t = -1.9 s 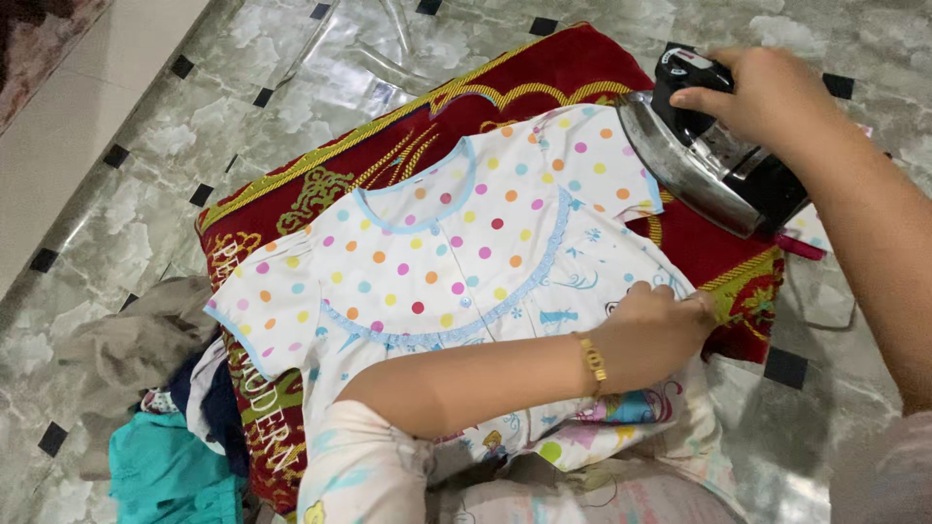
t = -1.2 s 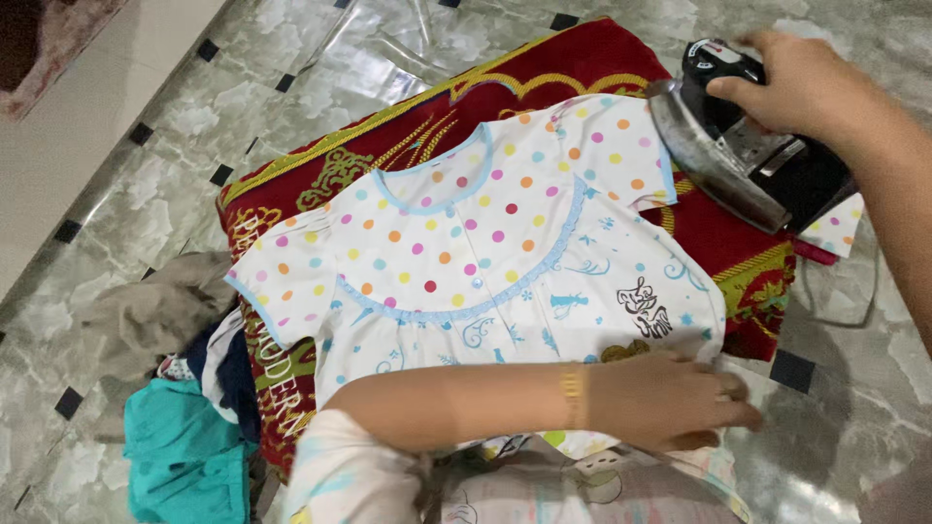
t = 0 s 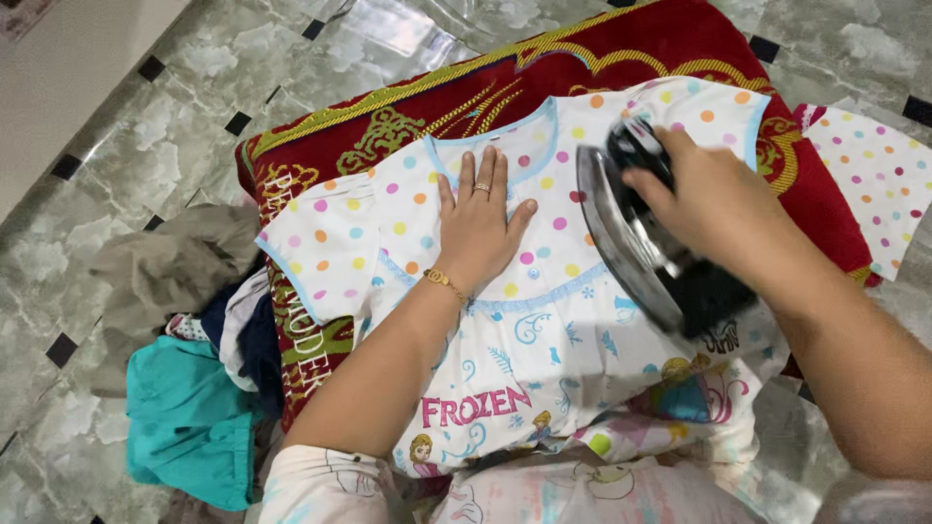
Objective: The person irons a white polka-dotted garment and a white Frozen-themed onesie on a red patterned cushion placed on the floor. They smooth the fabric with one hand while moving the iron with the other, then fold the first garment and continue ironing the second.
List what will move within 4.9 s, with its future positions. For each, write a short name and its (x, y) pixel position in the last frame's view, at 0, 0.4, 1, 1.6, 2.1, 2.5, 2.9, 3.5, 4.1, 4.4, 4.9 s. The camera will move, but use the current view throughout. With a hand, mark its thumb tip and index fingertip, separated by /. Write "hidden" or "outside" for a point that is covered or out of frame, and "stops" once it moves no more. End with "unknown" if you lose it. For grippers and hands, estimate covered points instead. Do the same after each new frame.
black and silver clothes iron: (658, 236) (607, 155) (648, 241) (603, 206) (561, 162) (616, 269) (569, 176) (653, 283) (627, 154) (685, 265) (594, 130)
left hand: (532, 206)/(500, 156) (528, 201)/(499, 155) (502, 179)/(482, 137) (460, 169)/(425, 134) stops
right hand: (629, 175)/(658, 137) (589, 85)/(619, 69) (626, 181)/(657, 142) (571, 151)/(598, 122) (529, 101)/(553, 75) (587, 216)/(613, 171) (538, 116)/(565, 88) (626, 225)/(657, 181) (599, 84)/(624, 64) (663, 201)/(701, 155) (572, 57)/(594, 21)

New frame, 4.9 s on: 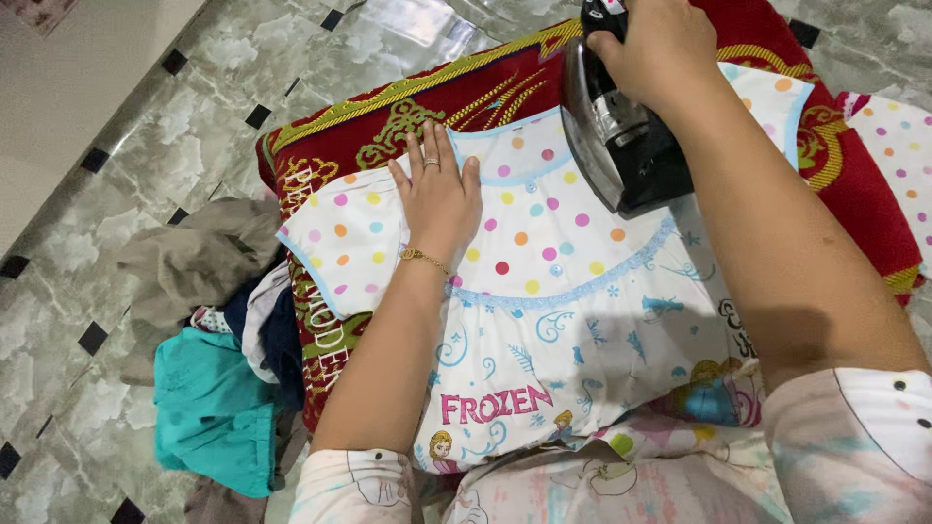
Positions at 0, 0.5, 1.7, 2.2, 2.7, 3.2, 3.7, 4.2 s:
black and silver clothes iron: (619, 119) (658, 263) (624, 159) (697, 252) (626, 123) (643, 279) (580, 156) (641, 258)
left hand: (472, 162)/(437, 126) (471, 162)/(435, 127) (472, 162)/(437, 127) (473, 162)/(438, 126) (472, 162)/(436, 126) (471, 163)/(435, 127) (368, 141)/(316, 115) (311, 196)/(290, 208)
right hand: (597, 43)/(622, 4) (629, 204)/(662, 159) (595, 93)/(635, 76) (673, 191)/(714, 154) (602, 44)/(635, 22) (618, 218)/(650, 176) (550, 87)/(587, 75) (608, 201)/(643, 154)

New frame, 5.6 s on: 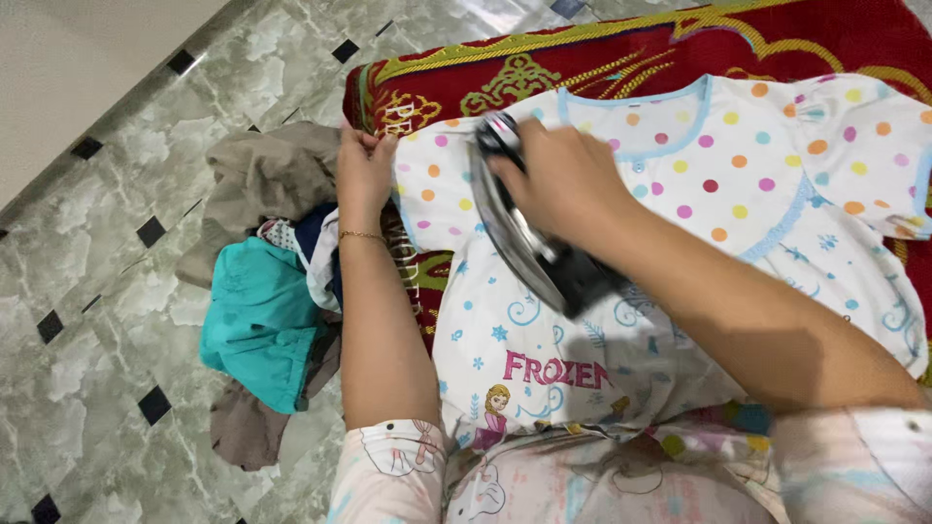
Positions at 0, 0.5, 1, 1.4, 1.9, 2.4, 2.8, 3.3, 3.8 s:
black and silver clothes iron: (534, 226) (510, 234) (458, 176) (503, 246) (445, 204) (490, 243) (455, 211) (563, 251) (556, 185)
left hand: (392, 136)/(373, 144) (388, 138)/(376, 146) (416, 223)/(380, 207) (419, 247)/(382, 237) (440, 284)/(426, 290) (446, 293)/(434, 301) (446, 294)/(434, 301) (444, 291)/(432, 301) (439, 282)/(429, 291)
right hand: (496, 164)/(527, 146) (466, 183)/(496, 159) (406, 122)/(433, 101) (452, 208)/(471, 174) (392, 167)/(414, 134) (439, 213)/(449, 172) (401, 175)/(427, 145) (534, 190)/(572, 168) (527, 116)/(560, 99)

